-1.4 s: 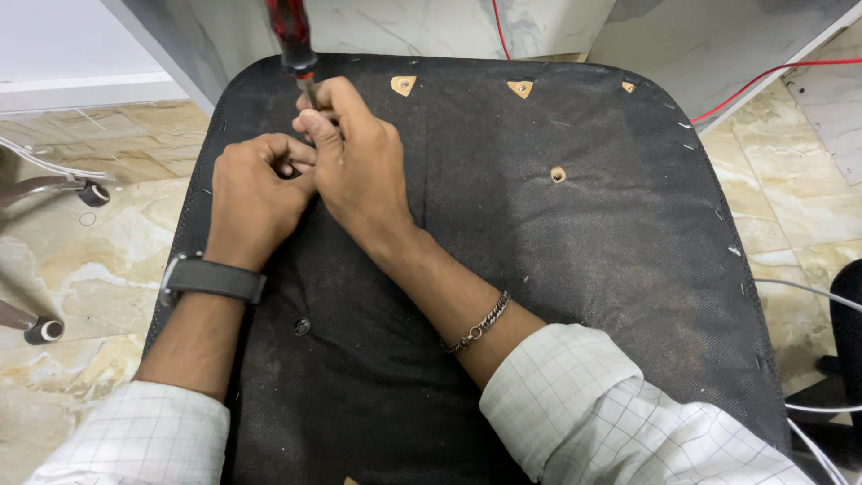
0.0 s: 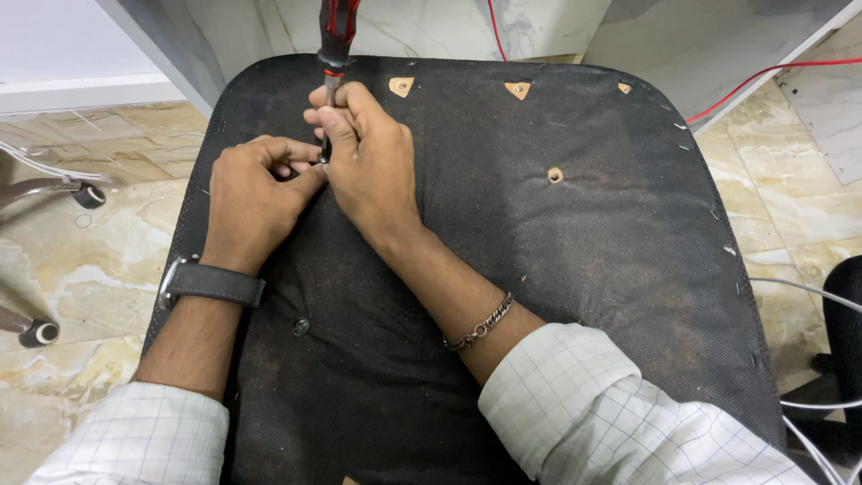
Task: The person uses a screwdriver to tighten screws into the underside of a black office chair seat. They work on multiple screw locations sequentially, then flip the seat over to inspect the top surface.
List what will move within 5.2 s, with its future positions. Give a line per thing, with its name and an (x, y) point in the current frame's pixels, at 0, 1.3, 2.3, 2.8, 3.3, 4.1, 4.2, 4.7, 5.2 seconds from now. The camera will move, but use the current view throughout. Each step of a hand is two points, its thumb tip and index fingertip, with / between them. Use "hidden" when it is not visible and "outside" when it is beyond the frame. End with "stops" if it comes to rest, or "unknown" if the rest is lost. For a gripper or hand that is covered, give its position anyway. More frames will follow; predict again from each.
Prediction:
right hand: (319, 104)/(318, 104) (317, 107)/(318, 114) (328, 102)/(332, 110) (329, 101)/(327, 102) (333, 102)/(327, 108) (328, 101)/(338, 115) (329, 103)/(341, 118) (322, 109)/(336, 122) (320, 108)/(339, 128)

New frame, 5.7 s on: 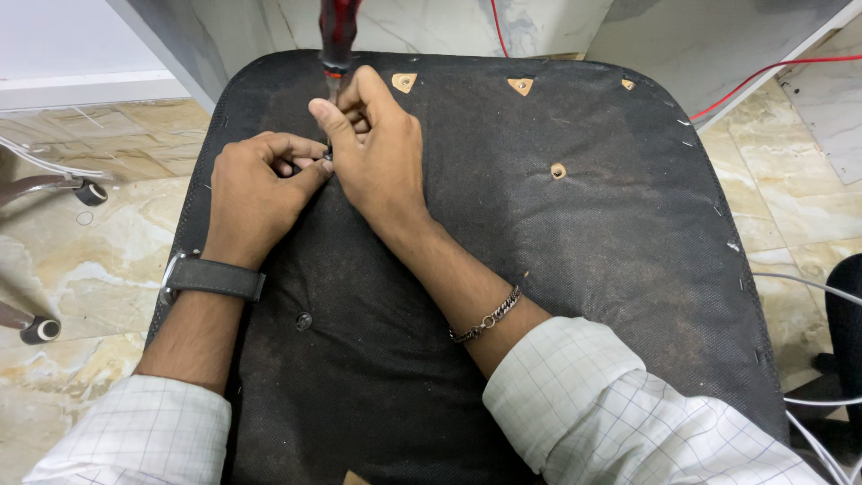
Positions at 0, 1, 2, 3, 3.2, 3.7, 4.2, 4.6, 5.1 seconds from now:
right hand: (322, 103)/(336, 118) (321, 100)/(335, 115) (317, 105)/(334, 118) (319, 102)/(313, 93) (309, 110)/(326, 121) (315, 108)/(328, 118) (319, 103)/(325, 112) (319, 101)/(322, 106) (320, 102)/(323, 113)

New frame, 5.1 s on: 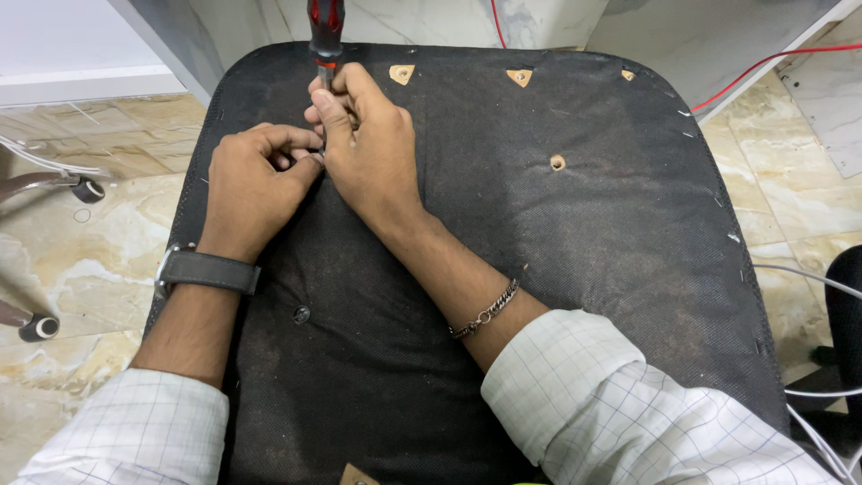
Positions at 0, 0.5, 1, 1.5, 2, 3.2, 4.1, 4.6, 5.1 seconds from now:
red and black screwdriver: (326, 63) (323, 73) (328, 68) (324, 65) (325, 87) (308, 79) (305, 84) (317, 79) (312, 83)
right hand: (318, 90)/(321, 102) (309, 96)/(327, 113) (313, 85)/(320, 97) (319, 86)/(315, 98) (305, 96)/(308, 89) (298, 96)/(301, 95) (299, 98)/(308, 113) stops

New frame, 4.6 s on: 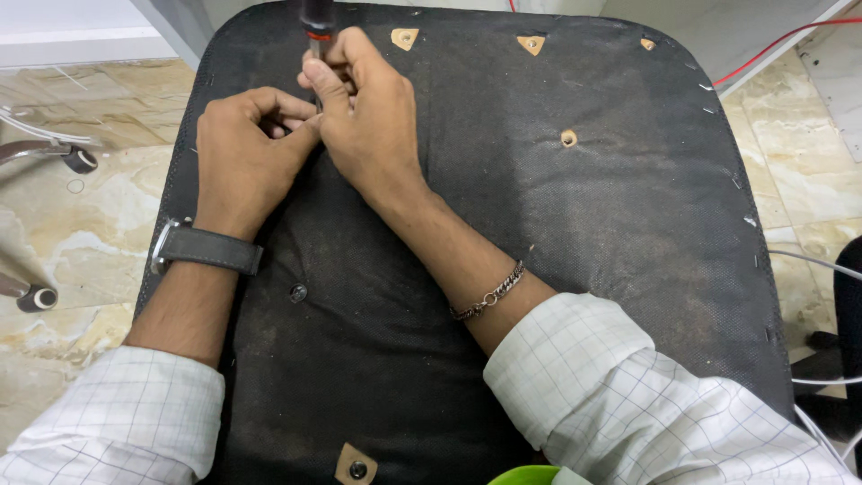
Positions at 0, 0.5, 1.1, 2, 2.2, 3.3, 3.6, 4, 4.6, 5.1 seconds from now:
red and black screwdriver: (318, 36) (313, 41) (311, 36) (313, 37) (314, 30) (326, 38) (315, 45) (293, 53) (302, 39) (301, 37)
right hand: (301, 53)/(313, 67) (301, 59)/(313, 72) (301, 67)/(319, 77) (301, 65)/(304, 73) (307, 63)/(309, 68) (314, 54)/(305, 45) (315, 68)/(299, 63) (290, 76)/(305, 84) (303, 64)/(298, 71) (301, 67)/(305, 73)

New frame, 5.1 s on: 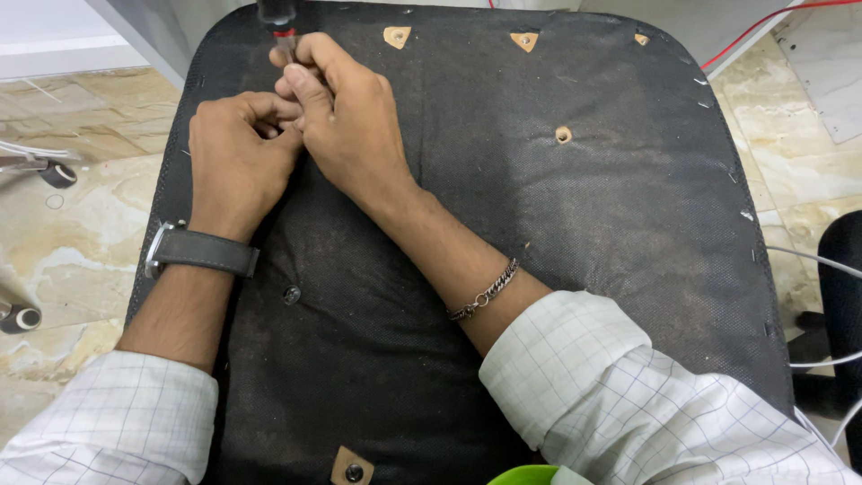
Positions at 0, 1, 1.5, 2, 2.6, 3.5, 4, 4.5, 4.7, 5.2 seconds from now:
red and black screwdriver: (284, 34) (298, 32) (301, 34) (302, 27) (297, 35) (304, 29) (307, 24) (295, 30) (301, 33) (285, 35)
right hand: (285, 64)/(289, 70) (290, 52)/(304, 73) (288, 60)/(297, 71) (291, 53)/(302, 74) (283, 58)/(305, 76) (295, 54)/(303, 65) (303, 49)/(298, 46) (276, 46)/(293, 68) (278, 56)/(309, 76) (274, 61)/(297, 74)

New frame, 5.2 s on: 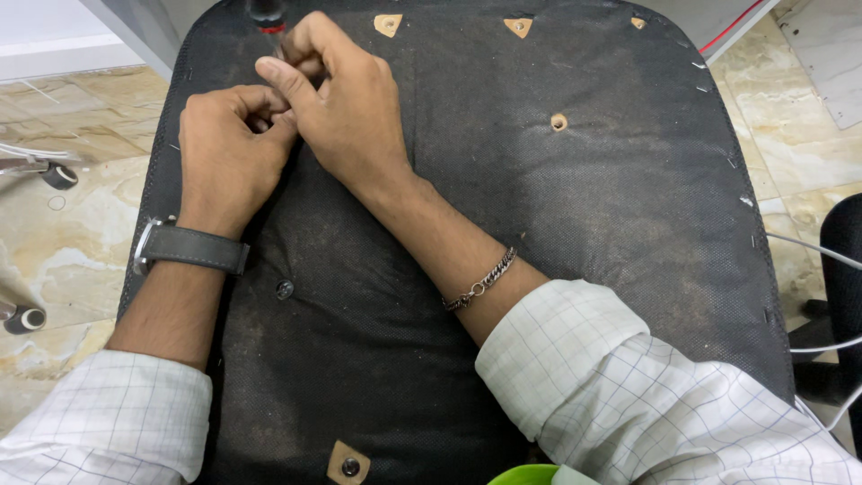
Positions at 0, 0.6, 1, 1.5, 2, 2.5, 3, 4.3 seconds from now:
red and black screwdriver: (273, 30) (285, 21) (294, 24) (298, 26) (280, 20) (288, 19) (306, 23) (397, 166)
left hand: (293, 112)/(291, 109) (298, 107)/(293, 103) (299, 109)/(294, 105) (301, 108)/(296, 104) (295, 105)/(293, 101) (298, 109)/(294, 103) (322, 160)/(320, 158) (189, 273)/(219, 241)
right hand: (263, 56)/(287, 69) (274, 49)/(291, 60) (272, 42)/(288, 49) (263, 36)/(288, 47) (270, 46)/(288, 56) (269, 29)/(290, 52) (282, 47)/(327, 96) (508, 85)/(504, 169)

